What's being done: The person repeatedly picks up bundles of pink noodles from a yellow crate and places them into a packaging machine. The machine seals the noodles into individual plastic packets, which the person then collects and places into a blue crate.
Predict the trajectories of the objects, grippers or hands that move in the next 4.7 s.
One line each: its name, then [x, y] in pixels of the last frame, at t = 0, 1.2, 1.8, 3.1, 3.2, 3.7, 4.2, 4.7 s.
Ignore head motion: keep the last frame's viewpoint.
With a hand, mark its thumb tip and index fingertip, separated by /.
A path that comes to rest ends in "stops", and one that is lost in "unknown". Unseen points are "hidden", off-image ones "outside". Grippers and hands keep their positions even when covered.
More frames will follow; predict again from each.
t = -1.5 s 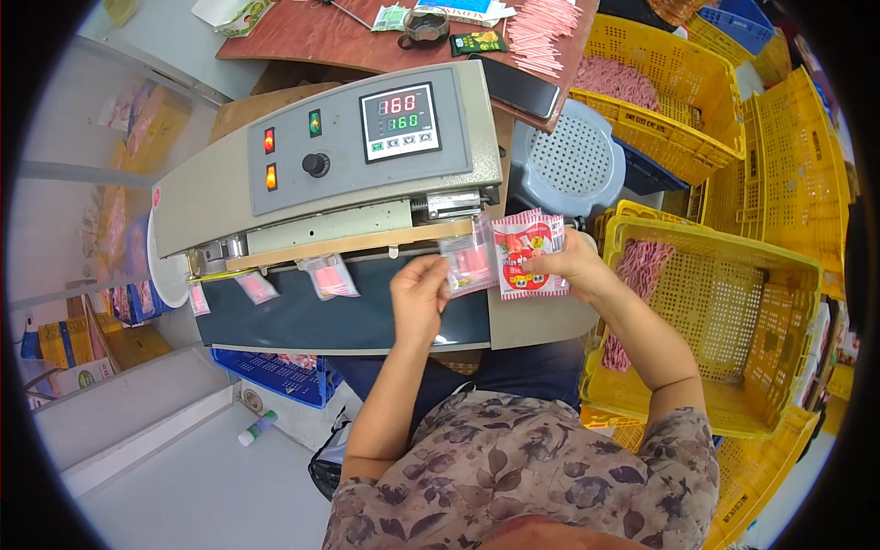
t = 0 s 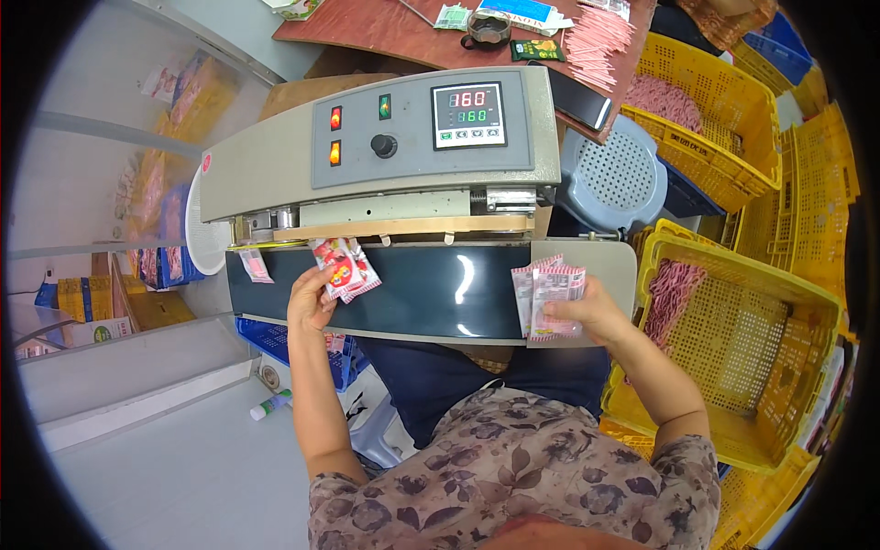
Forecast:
small stack of pink noodle packets: [550, 298] [572, 270] [568, 257] [563, 259] [560, 255] [563, 260] hidden hidden
red printed noodle packet: [345, 269] [435, 256] [435, 256] hidden hidden hidden hidden hidden
clear packet of pink noodles: hidden hidden hidden hidden hidden hidden [567, 261] [520, 255]
left hand: [329, 269]/[332, 267] [528, 268]/[526, 266] [514, 268]/[513, 263] [530, 264]/[529, 260] [518, 257]/[519, 256] [540, 265]/[538, 259] [539, 266]/[541, 265] [478, 254]/[478, 251]
right hand: [547, 309]/[540, 288] [573, 284]/[562, 263] [572, 266]/[564, 242] [552, 264]/[557, 241] [553, 255]/[558, 236] [564, 237]/[558, 241] [568, 241]/[565, 250] [583, 255]/[576, 251]

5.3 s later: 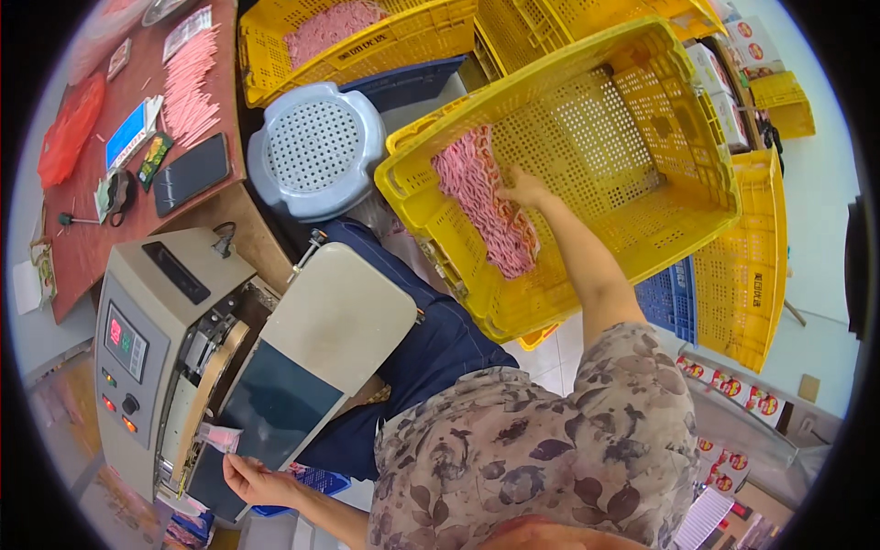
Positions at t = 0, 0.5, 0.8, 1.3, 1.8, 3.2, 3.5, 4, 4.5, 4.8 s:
thick bundle of pink noodle packets: hidden [516, 241] [526, 229] [513, 238] [531, 246] [323, 338] [327, 351] [334, 351] [347, 361] [339, 354]
clear packet of pink noodles: [220, 437] [212, 462] [212, 462] hidden hidden hidden hidden hidden hidden hidden
left hand: [231, 457]/[230, 454] [265, 425]/[265, 424] [272, 419]/[271, 416] [281, 418]/[278, 415] [300, 410]/[298, 407] [333, 360]/[301, 346] [349, 378]/[311, 354] [348, 373]/[301, 343] [347, 376]/[312, 351] [345, 370]/[298, 338]
right hand: [500, 200]/[512, 172] [512, 255]/[523, 214] [529, 240]/[548, 213] [523, 240]/[527, 216] [540, 239]/[541, 220] [355, 342]/[351, 283] [362, 358]/[344, 330] [375, 360]/[324, 286] [365, 357]/[320, 323] [366, 350]/[306, 296]

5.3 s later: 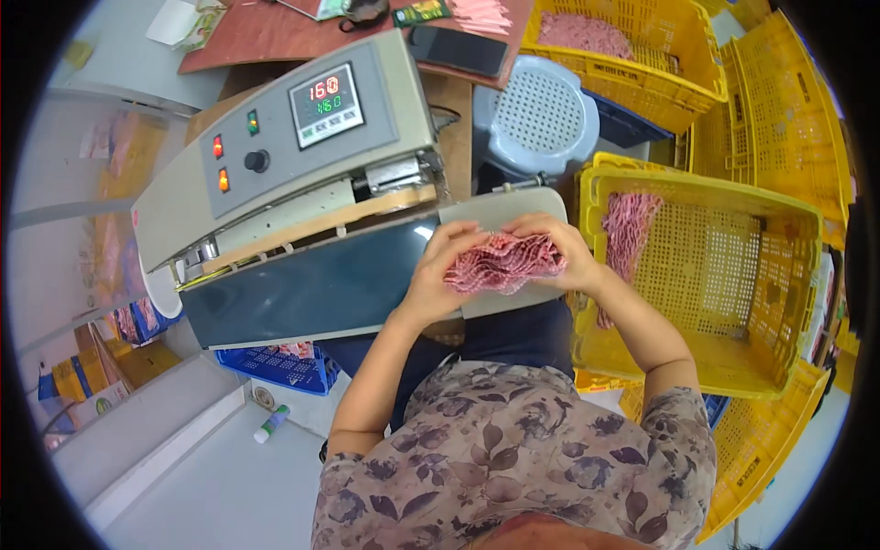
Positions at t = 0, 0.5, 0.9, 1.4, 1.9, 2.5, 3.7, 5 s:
thick bundle of pink noodle packets: [503, 263] [490, 252] [501, 224] [503, 218] [511, 224] [516, 243] [528, 234] [514, 264]
red printed noodle packet: hidden hidden [447, 229] [421, 237] [328, 258] [288, 308] [450, 220] [226, 291]
left hand: [487, 286]/[488, 243] [468, 277]/[444, 239] [451, 240]/[447, 237] [388, 239]/[389, 240] [314, 266]/[301, 265] [290, 316]/[285, 308] [452, 237]/[451, 233] [480, 248]/[481, 249]
right hand: [520, 282]/[519, 240] [506, 273]/[512, 225] [509, 242]/[517, 191] [509, 232]/[507, 191] [520, 238]/[517, 199] [531, 267]/[528, 205] [537, 264]/[543, 205] [523, 285]/[527, 239]

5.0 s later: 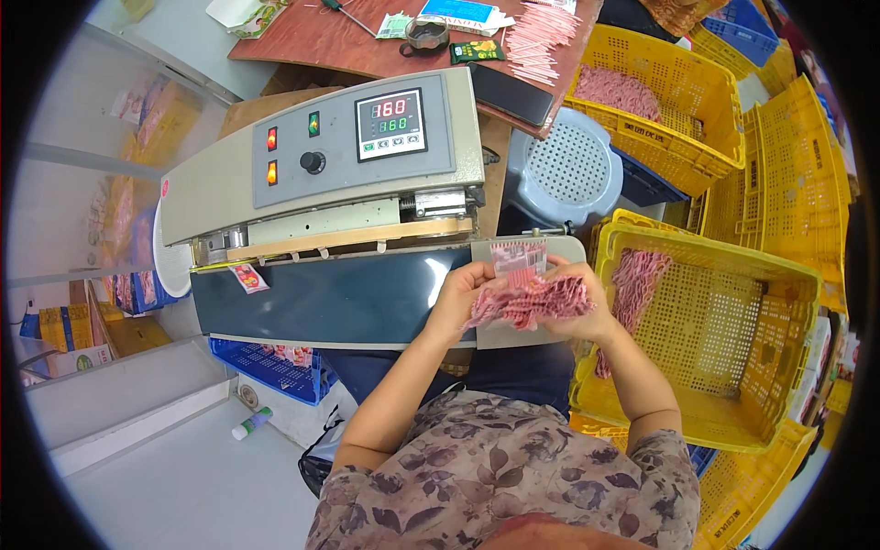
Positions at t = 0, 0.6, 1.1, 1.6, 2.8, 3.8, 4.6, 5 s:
thick bundle of pink noodle packets: [533, 300] [534, 305] [550, 290] [537, 262] [523, 254] [531, 263] [525, 256] [503, 288]
clear packet of pink noodles: [518, 263] [534, 252] [495, 253] [385, 262] [385, 262] hidden hidden hidden
clear packet of pink noodles: hidden hidden hidden hidden hidden [489, 265] [371, 266] [314, 287]
left hand: [504, 281]/[505, 282] [516, 267]/[517, 272] [478, 259]/[482, 261] [448, 276]/[444, 271] [401, 265]/[400, 267] [488, 273]/[484, 270] [405, 275]/[396, 277] [318, 290]/[313, 284]
right hand: [539, 320]/[550, 278] [537, 317]/[548, 284] [547, 312]/[563, 269] [541, 278]/[547, 232] [524, 266]/[524, 230] [536, 285]/[533, 235] [523, 269]/[525, 229] [504, 311]/[499, 262]

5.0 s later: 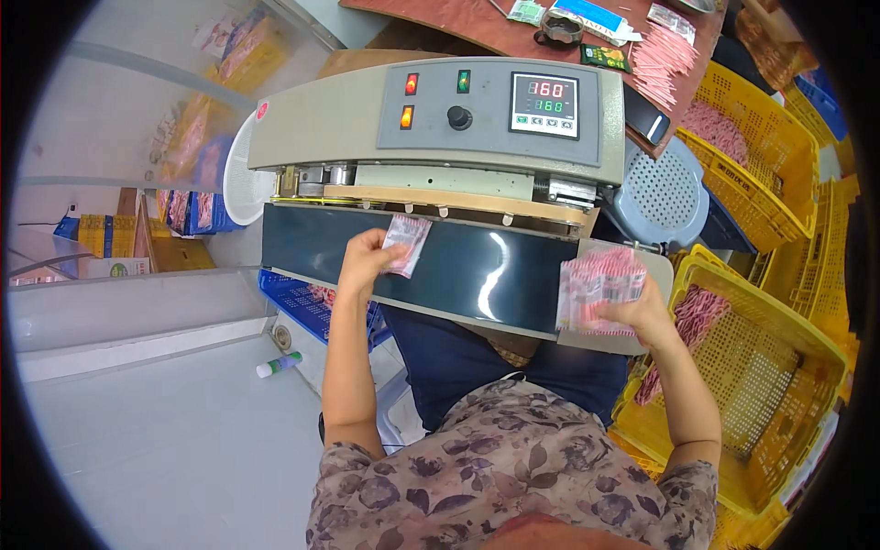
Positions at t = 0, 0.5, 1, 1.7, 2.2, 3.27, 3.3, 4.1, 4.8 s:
thick bundle of pink noodle packets: [601, 290] [590, 323] [597, 306] [624, 281] [624, 280] [576, 331] [579, 332] [518, 326] [550, 346]
clear packet of pink noodles: [404, 245] [565, 293] [583, 265] [544, 251] [437, 236] hidden hidden hidden hidden
left hand: [407, 249]/[403, 242] [555, 294]/[553, 286] [576, 277]/[579, 269] [518, 236]/[510, 233] [421, 234]/[405, 223] [566, 311]/[575, 288] [570, 307]/[577, 287] [502, 312]/[486, 303] [547, 328]/[548, 325]
right hand: [597, 312]/[601, 264] [588, 355]/[600, 270] [596, 331]/[603, 280] [624, 297]/[626, 258] [620, 297]/[626, 257] [575, 363]/[577, 298] [577, 363]/[581, 298] [527, 334]/[506, 274] [556, 364]/[558, 318]

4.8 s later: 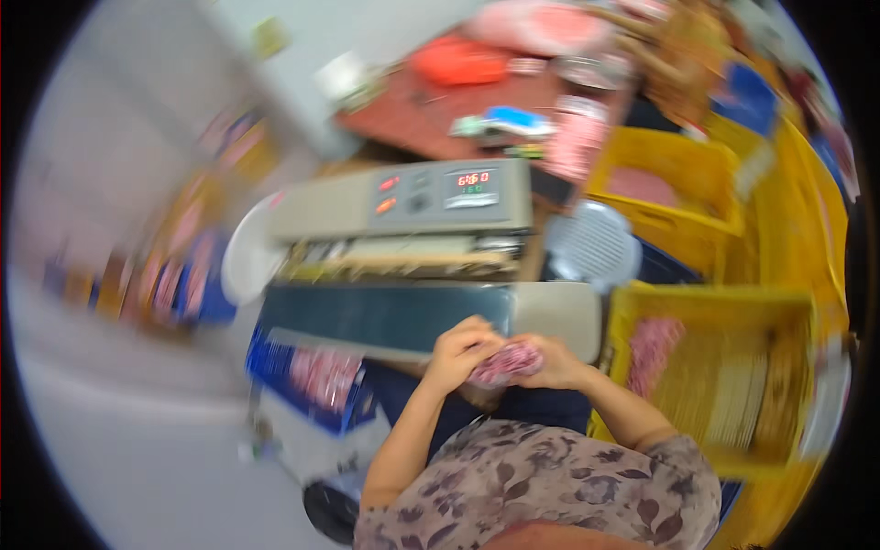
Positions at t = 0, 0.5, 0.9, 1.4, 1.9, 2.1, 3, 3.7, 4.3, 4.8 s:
thick bundle of pink noodle packets: [506, 364] [538, 336] [543, 324] [561, 304] [556, 296] [553, 297] [550, 297] [551, 309] [554, 300] [549, 300]
clear packet of pink noodles: hidden hidden [533, 294] [482, 301] [403, 292] [403, 292] [403, 292] hidden hidden hidden
clear packet of pink noodles: hidden hidden hidden hidden [511, 303] [483, 299] [483, 299] [483, 299] hidden hidden
clear packet of pink noodles: hidden hidden hidden hidden hidden hidden hidden hidden [512, 303] [436, 298]
left hand: [500, 347]/[500, 345] [518, 322]/[520, 321] [519, 309]/[520, 311] [465, 303]/[462, 300] [493, 300]/[493, 301] [459, 300]/[453, 302] [514, 298]/[514, 300] [528, 318]/[530, 309] [500, 302]/[502, 302] [508, 300]/[509, 301]
right hand: [515, 382]/[509, 344] [545, 352]/[550, 321] [546, 339]/[546, 307] [561, 312]/[563, 289] [549, 303]/[554, 281] [549, 304]/[553, 282] [549, 308]/[548, 287] [554, 325]/[552, 300] [553, 309]/[549, 292] [550, 310]/[544, 291]

